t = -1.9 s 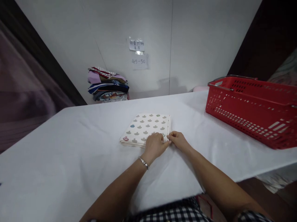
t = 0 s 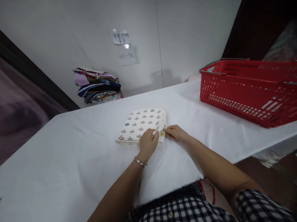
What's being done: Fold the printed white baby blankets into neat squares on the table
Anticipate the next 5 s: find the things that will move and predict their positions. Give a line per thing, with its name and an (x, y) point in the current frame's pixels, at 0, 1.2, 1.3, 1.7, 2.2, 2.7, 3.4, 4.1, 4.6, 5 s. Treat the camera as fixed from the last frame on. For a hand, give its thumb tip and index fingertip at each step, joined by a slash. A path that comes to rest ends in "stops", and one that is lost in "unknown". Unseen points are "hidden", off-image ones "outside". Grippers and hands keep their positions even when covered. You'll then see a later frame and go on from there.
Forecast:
folded white printed baby blanket: (143, 125) (143, 125) (144, 125) (143, 125) (143, 126) (142, 125) (142, 126) (144, 126) (143, 125) (136, 129)
left hand: (157, 132)/(158, 133) (155, 134)/(153, 126) (156, 135)/(155, 126) (161, 140)/(159, 128) (158, 140)/(161, 130) (160, 142)/(163, 138) (169, 142)/(164, 139) (169, 142)/(163, 139) (159, 141)/(161, 138) (119, 154)/(125, 144)
right hand: (163, 130)/(168, 135) (164, 130)/(169, 135) (163, 131)/(168, 136) (164, 131)/(168, 134) (167, 126)/(168, 130) (162, 117)/(165, 120) (160, 116)/(165, 119) (164, 113)/(167, 117) (159, 114)/(161, 111) (157, 134)/(161, 135)

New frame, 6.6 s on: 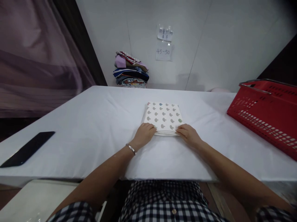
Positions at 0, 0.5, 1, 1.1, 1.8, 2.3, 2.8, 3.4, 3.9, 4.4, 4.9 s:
left hand: (156, 130)/(156, 130) (155, 127)/(155, 127) (155, 135)/(157, 130) (153, 132)/(156, 130) (152, 131)/(155, 131) (151, 125)/(157, 124) (152, 133)/(156, 130) (161, 134)/(166, 127) (151, 124)/(153, 125) (145, 118)/(146, 113) (154, 120)/(150, 114)
right hand: (177, 132)/(176, 132) (178, 128)/(177, 129) (177, 135)/(175, 133) (177, 134)/(175, 133) (178, 132)/(175, 132) (178, 129)/(176, 129) (178, 132)/(174, 133) (173, 133)/(169, 126) (163, 138)/(161, 125) (163, 138)/(161, 125) (164, 126)/(163, 118)

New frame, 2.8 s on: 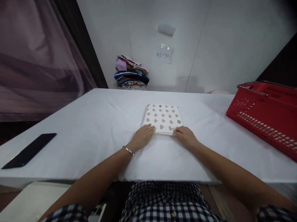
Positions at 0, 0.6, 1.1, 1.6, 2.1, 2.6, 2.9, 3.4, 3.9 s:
left hand: (151, 134)/(156, 131) (161, 135)/(165, 128) (151, 125)/(153, 126) (145, 120)/(146, 115) (154, 121)/(150, 116) (155, 120)/(151, 115) (155, 110)/(151, 106) unknown
right hand: (177, 133)/(174, 134) (172, 134)/(168, 127) (163, 140)/(161, 126) (162, 139)/(161, 126) (163, 127)/(162, 119) unknown

